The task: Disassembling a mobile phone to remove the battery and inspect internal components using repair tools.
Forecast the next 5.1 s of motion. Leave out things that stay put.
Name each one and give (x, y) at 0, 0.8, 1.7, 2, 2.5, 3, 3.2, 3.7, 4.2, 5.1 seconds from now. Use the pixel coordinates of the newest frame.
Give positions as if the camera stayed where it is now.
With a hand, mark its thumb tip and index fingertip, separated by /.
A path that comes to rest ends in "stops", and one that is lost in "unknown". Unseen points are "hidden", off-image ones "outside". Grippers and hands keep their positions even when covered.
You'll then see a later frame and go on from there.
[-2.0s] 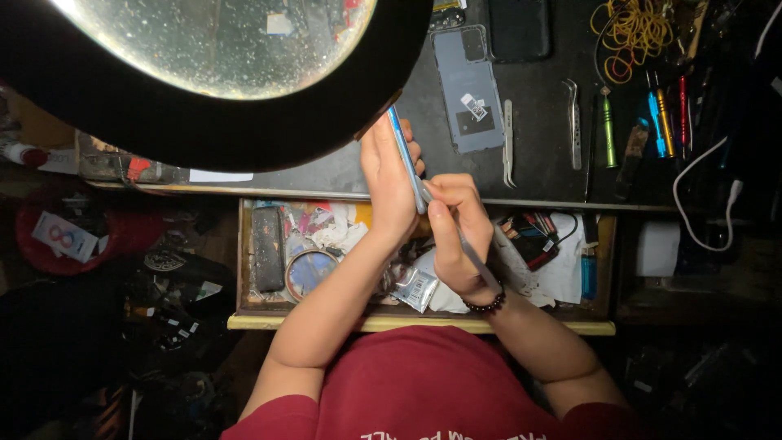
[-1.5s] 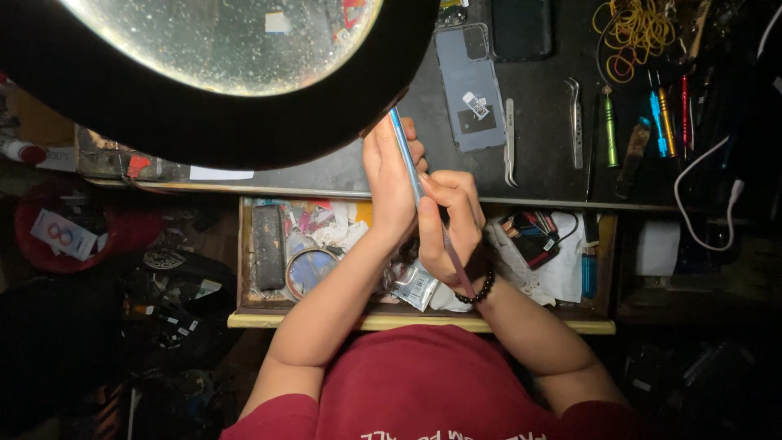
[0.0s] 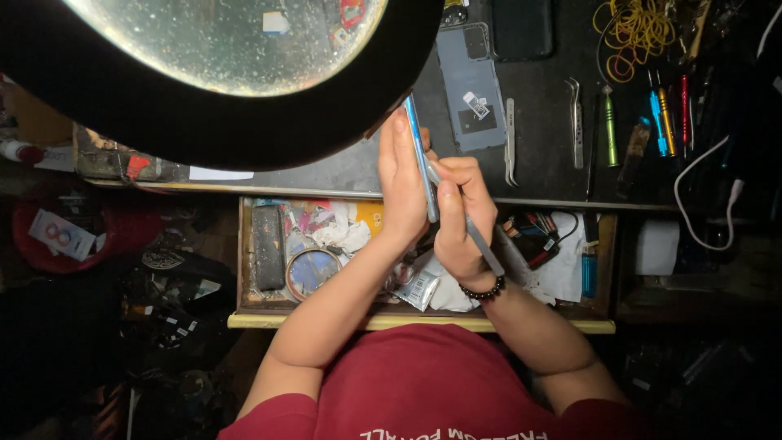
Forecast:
blue phone housing frame: (418, 150) (427, 143) (436, 134) (436, 135) (431, 134) (432, 131) (432, 131) (432, 130) (434, 130) (439, 134)
phone body with screen and battery: (422, 150) (429, 143) (440, 134) (439, 135) (435, 134) (436, 131) (436, 131) (435, 130) (438, 130) (442, 134)
metal scalpel pry tool: (468, 224) (472, 220) (499, 212) (505, 195) (482, 184) (475, 186) (476, 185) (475, 192) (480, 189) (483, 169)
left hand: (399, 123)/(413, 112) (409, 124)/(405, 117) (447, 184)/(428, 174) (451, 183)/(420, 148) (457, 188)/(417, 90) (456, 191)/(423, 97) (457, 189)/(422, 99) (455, 188)/(419, 99) (457, 190)/(425, 101) (460, 191)/(431, 101)
right hand: (449, 180)/(432, 169) (450, 171)/(438, 158) (458, 170)/(447, 165) (472, 157)/(455, 146) (457, 136)/(445, 122) (459, 142)/(447, 131) (459, 141)/(447, 129) (457, 146)/(445, 130) (462, 140)/(449, 131) (464, 114)/(453, 98)

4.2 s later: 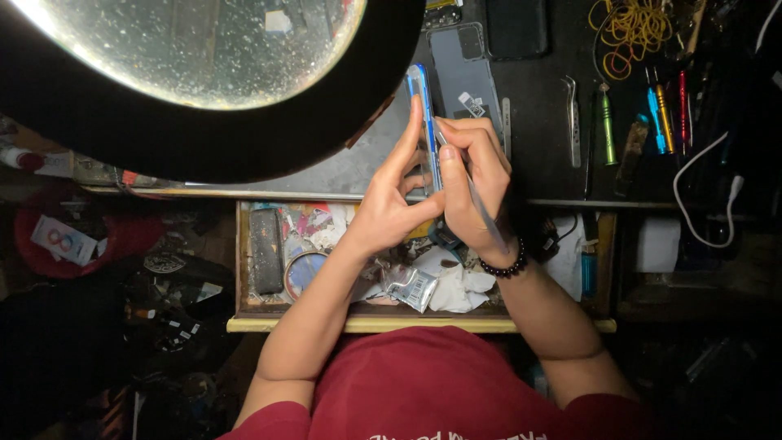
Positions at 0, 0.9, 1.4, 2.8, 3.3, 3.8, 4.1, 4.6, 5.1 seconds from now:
blue phone housing frame: (426, 132) (431, 136) (434, 140) (431, 138) (428, 123) (430, 105) (429, 100) (420, 104) (420, 108)
phone body with screen and battery: (430, 132) (435, 136) (438, 140) (435, 138) (430, 127) (430, 109) (429, 104) (419, 108) (419, 110)
metal scalpel pry tool: (473, 192) (475, 172) (485, 164) (497, 144) (501, 155) (512, 159) (513, 160) (502, 179) (497, 214)
left hand: (451, 192)/(417, 103) (454, 193)/(423, 103) (462, 201)/(428, 105) (460, 199)/(424, 107) (456, 178)/(420, 90) (451, 158)/(416, 84) (443, 148)/(415, 80) (448, 140)/(411, 93) (445, 155)/(420, 131)
right hand: (454, 143)/(441, 134) (455, 117)/(443, 101) (462, 117)/(449, 105) (459, 111)/(444, 110) (467, 119)/(456, 98) (480, 121)/(466, 102) (484, 123)/(469, 103) (471, 144)/(459, 120) (465, 175)/(458, 148)

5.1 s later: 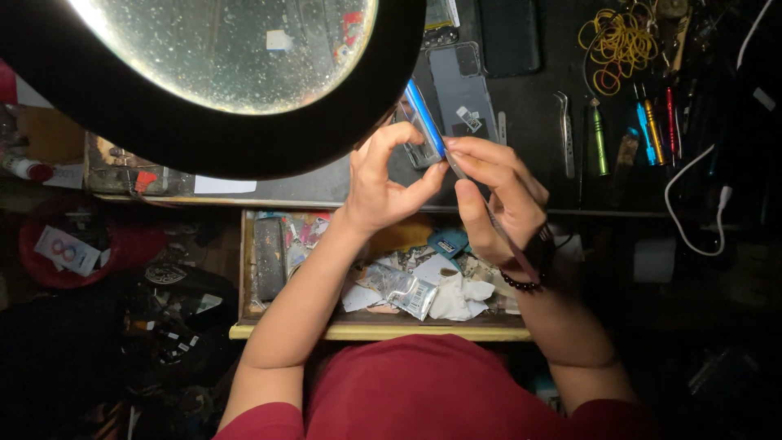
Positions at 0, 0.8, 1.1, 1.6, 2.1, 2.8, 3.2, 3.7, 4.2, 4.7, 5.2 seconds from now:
blue phone housing frame: (419, 120) (416, 126) (420, 130) (423, 130) (436, 148) (447, 139) (434, 123) (449, 120) (451, 141) (443, 164) (407, 148)
phone body with screen and battery: (418, 122) (416, 129) (421, 131) (428, 131) (440, 148) (450, 139) (441, 123) (453, 122) (449, 142) (444, 167) (410, 148)
metal scalpel pry tool: (491, 218) (488, 233) (514, 200) (496, 232) (510, 206) (504, 211) (559, 174) (518, 190) (522, 218) (505, 266) (455, 240)
left hand: (442, 164)/(419, 141) (440, 163)/(432, 153) (446, 170)/(436, 157) (445, 168)/(429, 161) (456, 184)/(430, 156) (463, 178)/(438, 152) (459, 164)/(425, 136) (469, 161)/(439, 123) (404, 152)/(410, 173) (419, 139)/(433, 168) (395, 102)/(417, 122)
right hand: (461, 181)/(454, 156) (458, 188)/(447, 170) (473, 181)/(462, 181) (466, 198)/(457, 184) (472, 162)/(461, 161) (471, 152)/(469, 142) (542, 129)/(509, 84) (458, 142)/(457, 82) (486, 167)/(494, 119) (470, 217)/(485, 172) (423, 216)/(420, 180)

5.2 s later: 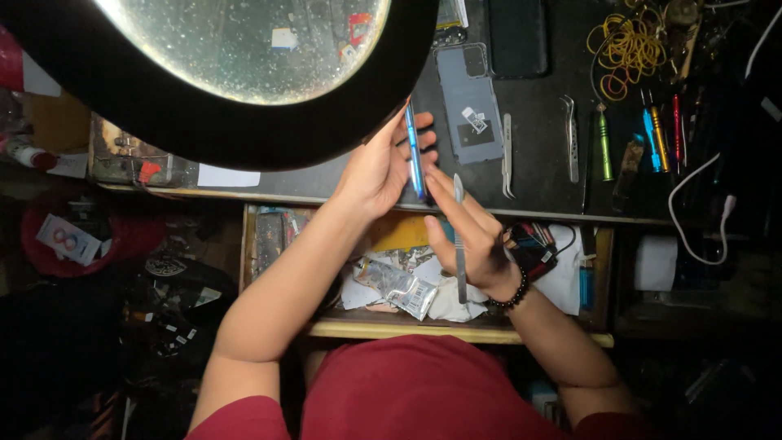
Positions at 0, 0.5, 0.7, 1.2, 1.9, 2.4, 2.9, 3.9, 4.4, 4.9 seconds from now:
phone body with screen and battery: (417, 147) (425, 155) (425, 157) (429, 155) (426, 150) (424, 148) (427, 145) (422, 142) (422, 140) (426, 134)
metal scalpel pry tool: (459, 240) (470, 183) (464, 184) (469, 185) (459, 213) (466, 226) (483, 240) (480, 221) (477, 241) (466, 234)
left hand: (404, 101)/(424, 122) (414, 95)/(426, 98) (420, 96)/(429, 97) (424, 93)/(427, 95) (421, 92)/(426, 99) (422, 92)/(425, 91) (429, 87)/(428, 83) (420, 90)/(426, 98) (422, 82)/(425, 92) (409, 89)/(447, 113)
right hand: (428, 215)/(427, 179) (445, 154)/(441, 133) (436, 151)/(429, 139) (447, 151)/(436, 134) (445, 183)/(428, 161) (445, 194)/(429, 183) (438, 202)/(432, 178) (452, 196)/(441, 206) (437, 208)/(433, 185) (430, 219)/(425, 192)

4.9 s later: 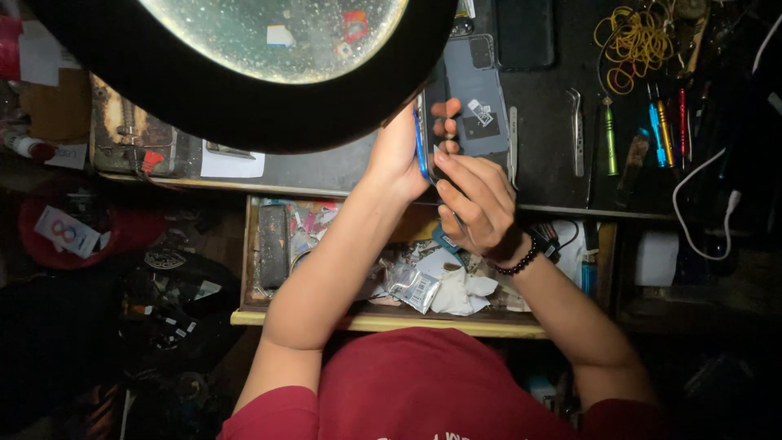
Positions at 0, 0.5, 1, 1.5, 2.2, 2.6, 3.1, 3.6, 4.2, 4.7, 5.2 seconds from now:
blue phone housing frame: (420, 130) (416, 127) (409, 130) (413, 129) (403, 131) (405, 131) (414, 132) (406, 136) (416, 141) stops
metal scalpel pry tool: (474, 225) (474, 234) (473, 227) (480, 226) (479, 220) (474, 230) (473, 237) (459, 239) (470, 219) (493, 216) (519, 211)
left hand: (415, 79)/(453, 104) (423, 84)/(451, 109) (415, 84)/(450, 107) (425, 88)/(455, 108) (416, 89)/(445, 110) (414, 93)/(444, 116) (422, 85)/(454, 111) (411, 94)/(447, 117) (424, 86)/(420, 77) (421, 88)/(413, 78) (423, 87)/(408, 75)
right hand: (438, 209)/(433, 182) (438, 208)/(429, 182) (445, 211)/(432, 187) (444, 206)/(432, 183) (445, 205)/(431, 184) (431, 200)/(421, 191) (443, 207)/(431, 191) (424, 206)/(416, 191) (428, 183)/(434, 141) (453, 167)/(440, 144) (497, 154)/(471, 121)

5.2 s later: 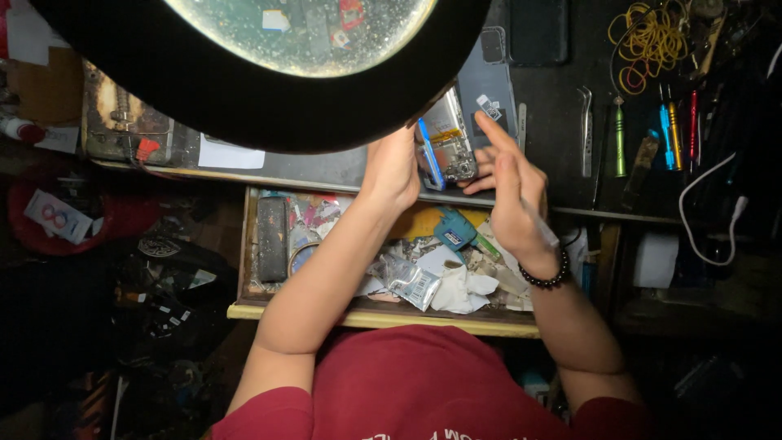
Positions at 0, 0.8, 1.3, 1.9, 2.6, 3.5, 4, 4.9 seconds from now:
blue phone housing frame: (426, 142) (435, 147) (437, 149) (425, 150) (389, 149) (399, 130) (403, 123) (426, 132)
phone body with screen and battery: (448, 131) (454, 126) (454, 126) (454, 126) (508, 145) (422, 207) (399, 206) (397, 205)
metal scalpel pry tool: (532, 214) (531, 181) (538, 156) (521, 114) (571, 159) (462, 210) (446, 198) (535, 179)
left hand: (437, 82)/(420, 68) (451, 99)/(443, 74) (451, 92)/(445, 80) (451, 94)/(448, 87) (392, 98)/(416, 79) (406, 83)/(444, 76) (411, 85)/(442, 80) (416, 90)/(474, 102)
right hand: (512, 154)/(486, 119) (483, 159)/(481, 155) (488, 152)/(482, 156) (495, 123)/(483, 126) (521, 145)/(511, 174) (439, 210)/(441, 233) (419, 195)/(443, 235) (522, 178)/(536, 192)

